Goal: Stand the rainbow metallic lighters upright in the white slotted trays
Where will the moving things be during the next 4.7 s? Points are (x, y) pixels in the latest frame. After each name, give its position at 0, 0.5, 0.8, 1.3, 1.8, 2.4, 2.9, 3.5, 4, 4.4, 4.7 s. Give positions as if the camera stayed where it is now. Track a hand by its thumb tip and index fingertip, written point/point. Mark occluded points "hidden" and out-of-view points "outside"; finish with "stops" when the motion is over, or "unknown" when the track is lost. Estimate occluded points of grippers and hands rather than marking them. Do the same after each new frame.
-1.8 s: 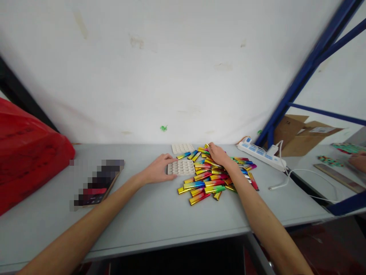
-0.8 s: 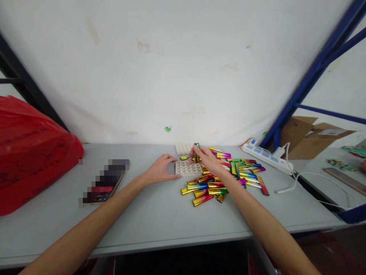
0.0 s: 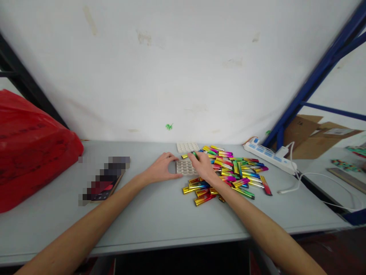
green-gold metallic lighter: (196, 157) (186, 155) (181, 157) (178, 158) (178, 158) (178, 158) (178, 158) (178, 158) (178, 158) hidden hidden
blue-gold metallic lighter: (185, 156) (186, 155) (186, 155) (187, 155) (192, 154) (194, 152) (194, 156) (189, 155) (181, 159) (178, 160) (178, 159)
right hand: (188, 152)/(194, 163) (183, 152)/(187, 159) (179, 158)/(182, 158) (194, 155)/(189, 154) (195, 156)/(195, 153) (191, 145)/(188, 150) (186, 151)/(194, 162) (184, 153)/(186, 158) (180, 159)/(182, 160) (178, 160)/(183, 160) (204, 152)/(206, 149)

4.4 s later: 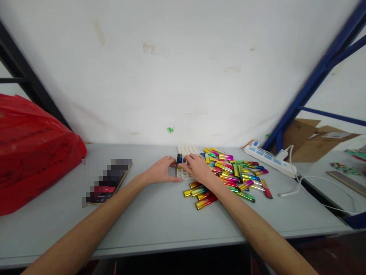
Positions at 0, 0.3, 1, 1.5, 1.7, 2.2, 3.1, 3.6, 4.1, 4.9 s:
silver-gold metallic lighter: hidden (205, 153) (206, 151) (199, 152) (195, 155) (193, 158) (181, 164) stops
magenta-gold metallic lighter: hidden hidden hidden hidden hidden hidden (211, 153) (211, 153) (210, 154) (207, 145)
right hand: (179, 163)/(184, 162) (204, 154)/(206, 152) (209, 154)/(205, 152) (194, 149)/(197, 158) (188, 153)/(196, 164) (187, 155)/(193, 165) (178, 167)/(183, 166) (212, 153)/(213, 150) (208, 157)/(211, 157) (205, 145)/(204, 146)

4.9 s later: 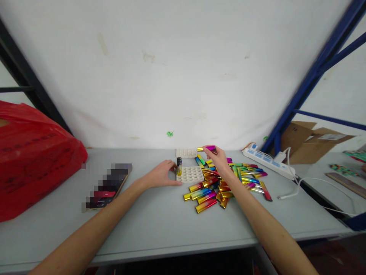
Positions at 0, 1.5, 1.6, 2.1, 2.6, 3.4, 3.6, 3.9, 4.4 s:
magenta-gold metallic lighter: (206, 149) hidden (191, 164) (184, 169) (180, 172) stops
silver-gold metallic lighter: hidden hidden hidden hidden hidden (209, 163) (209, 162) (208, 154) (194, 156)

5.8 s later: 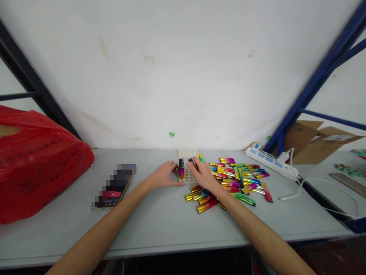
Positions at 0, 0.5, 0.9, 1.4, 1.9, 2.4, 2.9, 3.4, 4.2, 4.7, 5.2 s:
silver-gold metallic lighter: (192, 163) (183, 176) (179, 175) stops
green-gold metallic lighter: (201, 157) (201, 157) (202, 158) (203, 159) (207, 154) (202, 156) (202, 160) (191, 164) (187, 165) stops
right hand: (187, 163)/(193, 169) (180, 175)/(186, 178) (195, 160)/(194, 163) (202, 162)/(203, 163) (207, 156)/(206, 150) (197, 154)/(198, 161) (195, 157)/(199, 164) (189, 162)/(194, 167) (189, 169)/(189, 167) (202, 166)/(200, 165) (200, 156)/(198, 155)

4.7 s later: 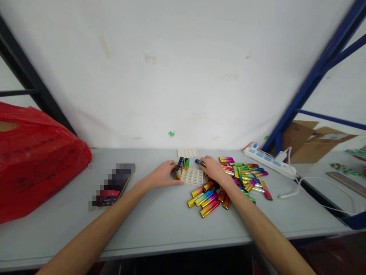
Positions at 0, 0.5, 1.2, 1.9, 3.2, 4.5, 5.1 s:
blue-gold metallic lighter: (200, 163) (202, 158) (199, 162) (188, 166) stops
magenta-gold metallic lighter: (226, 160) (226, 160) (226, 160) (226, 160) (224, 159) (204, 156) (201, 161)
right hand: (201, 165)/(199, 165) (199, 155)/(197, 154) (193, 159)/(197, 166) (186, 167)/(190, 170) (224, 160)/(223, 158) (201, 151)/(201, 159) (194, 160)/(199, 168)

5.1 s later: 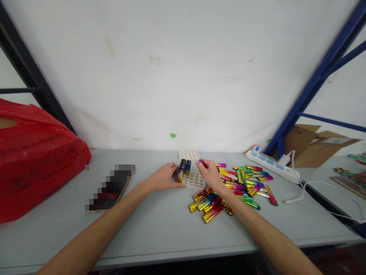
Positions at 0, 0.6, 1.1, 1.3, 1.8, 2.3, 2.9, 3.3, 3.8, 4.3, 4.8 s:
magenta-gold metallic lighter: (204, 163) (191, 168) (188, 170) stops
red-gold metallic lighter: (200, 195) (200, 195) (200, 195) (200, 195) (200, 193) (199, 193) (195, 184) (195, 161) (200, 162) (202, 167) (199, 167)
right hand: (196, 161)/(201, 170) (189, 166)/(194, 173) (186, 172)/(190, 172) (186, 173)/(192, 174) (200, 202)/(197, 196) (197, 196)/(197, 193) (191, 190)/(192, 185) (199, 161)/(196, 153) (199, 159)/(199, 158) (199, 160)/(205, 173) (198, 159)/(194, 166)

